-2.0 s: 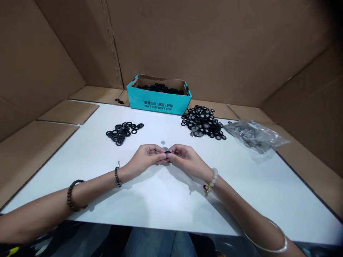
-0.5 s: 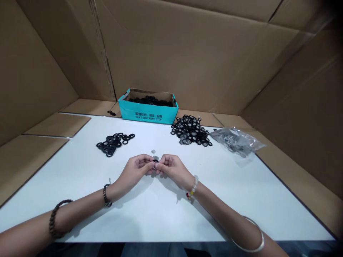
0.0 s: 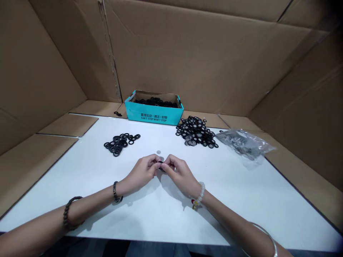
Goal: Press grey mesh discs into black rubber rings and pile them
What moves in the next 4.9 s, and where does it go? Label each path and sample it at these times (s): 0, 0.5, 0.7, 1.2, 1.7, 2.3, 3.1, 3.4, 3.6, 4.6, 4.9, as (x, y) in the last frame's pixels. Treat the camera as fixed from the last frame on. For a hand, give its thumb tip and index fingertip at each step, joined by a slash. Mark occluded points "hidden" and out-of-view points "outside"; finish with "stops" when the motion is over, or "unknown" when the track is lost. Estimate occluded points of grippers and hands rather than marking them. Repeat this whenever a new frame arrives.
black rubber ring with grey mesh: (160, 163) (161, 161) (161, 165) (161, 162) (161, 165) (162, 163) (162, 167) (162, 169) (161, 166) (188, 143) hidden
left hand: (161, 163)/(161, 167) (160, 160)/(161, 163) (164, 166)/(163, 168) (165, 165)/(162, 165) (165, 169)/(162, 171) (163, 166)/(163, 169) (164, 166)/(162, 170) (164, 168)/(162, 173) (163, 167)/(163, 170) (122, 143)/(121, 140) (121, 140)/(121, 140)
right hand: (163, 163)/(167, 170) (163, 163)/(168, 170) (166, 163)/(168, 169) (164, 166)/(168, 176) (163, 168)/(167, 179) (164, 161)/(166, 173) (163, 172)/(158, 158) (160, 172)/(162, 167) (160, 173)/(158, 162) (192, 143)/(192, 137) (191, 144)/(190, 139)

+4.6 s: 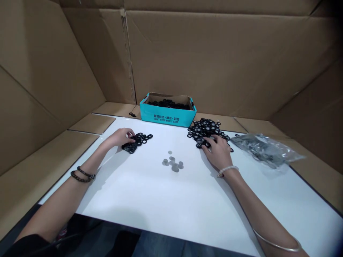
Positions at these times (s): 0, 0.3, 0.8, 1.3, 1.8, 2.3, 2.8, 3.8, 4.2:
left hand: (136, 141)/(135, 138) (135, 138)/(135, 138) (132, 143)/(130, 136) (126, 140)/(127, 140) (139, 148)/(143, 137) (136, 137)/(136, 136) (133, 132)/(133, 132) (129, 132)/(128, 132) (122, 142)/(122, 143)
right hand: (204, 145)/(204, 139) (203, 146)/(202, 141) (202, 147)/(201, 142) (201, 147)/(201, 143) (201, 148)/(201, 143) (201, 148)/(201, 143) (201, 147)/(201, 143) (197, 148)/(197, 144) (197, 149)/(197, 144)

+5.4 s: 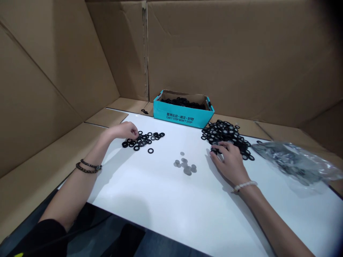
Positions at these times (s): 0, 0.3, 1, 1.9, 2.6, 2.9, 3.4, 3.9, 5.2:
black rubber ring: hidden (148, 132) (186, 163) (187, 164) (187, 163) (187, 161) (195, 158) (194, 158) (185, 161)
small black rubber scrap: hidden hidden (186, 163) (187, 167) (184, 162) (162, 134) (143, 109) hidden hidden
left hand: (135, 138)/(136, 140) (145, 135)/(145, 134) (184, 165)/(183, 167) (186, 168)/(184, 168) (185, 164)/(184, 164) (186, 165)/(185, 164) (143, 108)/(143, 108) unknown
right hand: (212, 152)/(212, 147) (209, 152)/(208, 147) (190, 168)/(188, 159) (193, 167)/(190, 165) (192, 163)/(194, 169) (192, 164)/(193, 165) (201, 157)/(201, 163) (199, 159)/(199, 163) (189, 168)/(188, 169)

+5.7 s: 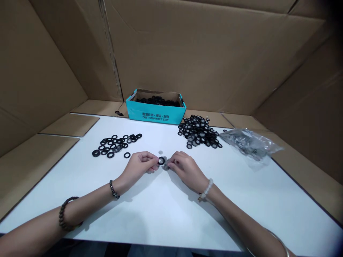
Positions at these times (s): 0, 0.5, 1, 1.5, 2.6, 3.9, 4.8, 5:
black rubber ring: (161, 161) (164, 163) (166, 163) (163, 164) (162, 166) (162, 166) stops
left hand: (161, 159)/(159, 162) (164, 164)/(164, 166) (166, 166)/(164, 166) (164, 166)/(163, 170) (164, 167)/(163, 170) stops
right hand: (170, 163)/(170, 168) (165, 165)/(169, 168) (165, 163)/(167, 166) (164, 164)/(165, 168) (164, 166)/(165, 174) (164, 167)/(166, 176) (168, 167)/(173, 181) (169, 163)/(172, 179)

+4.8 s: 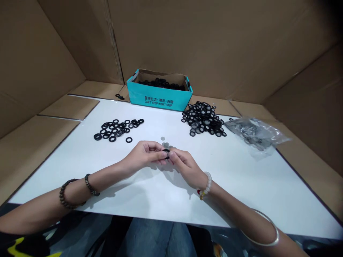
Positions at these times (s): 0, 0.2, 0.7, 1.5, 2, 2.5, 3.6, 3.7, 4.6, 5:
left hand: (169, 154)/(166, 156) (168, 153)/(167, 156) (167, 158)/(164, 157) (167, 158)/(164, 156) (166, 159)/(162, 157) (168, 154)/(165, 155) (166, 150)/(164, 144) (166, 151)/(164, 144) (167, 153)/(160, 145) (166, 155)/(157, 145)
right hand: (170, 152)/(174, 165) (171, 149)/(173, 164) (166, 156)/(169, 167) (167, 153)/(173, 165) (166, 152)/(171, 165) (168, 150)/(172, 161) (170, 146)/(171, 160) (170, 146)/(170, 160) (168, 154)/(164, 153) (163, 159)/(163, 152)

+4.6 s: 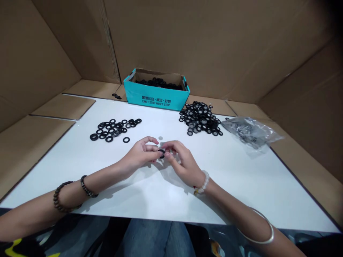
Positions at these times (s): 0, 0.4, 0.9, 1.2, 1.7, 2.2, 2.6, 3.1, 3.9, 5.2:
black rubber ring: (161, 153) (162, 153) (195, 128) hidden hidden hidden hidden hidden hidden hidden
black rubber ring: (126, 140) (126, 140) (125, 140) (125, 140) (153, 138) (159, 143) (162, 144) (162, 146) (164, 149) (162, 152)
grey mesh disc: hidden hidden hidden hidden hidden (161, 145) (162, 145) (161, 148) (162, 151) (162, 151)
left hand: (165, 153)/(158, 145) (164, 154)/(155, 145) (129, 142)/(126, 135) (125, 141)/(124, 138) (154, 140)/(147, 138) (161, 146)/(155, 145) (161, 146)/(159, 147) (160, 148)/(158, 149) (161, 151)/(160, 153) (163, 155)/(161, 158)
right hand: (166, 153)/(162, 153) (161, 159)/(160, 152) (194, 129)/(193, 124) (180, 134)/(177, 131) (167, 144)/(165, 145) (163, 145)/(166, 144) (162, 145)/(164, 148) (162, 148)/(162, 152) (164, 151)/(163, 156) (165, 153)/(169, 160)

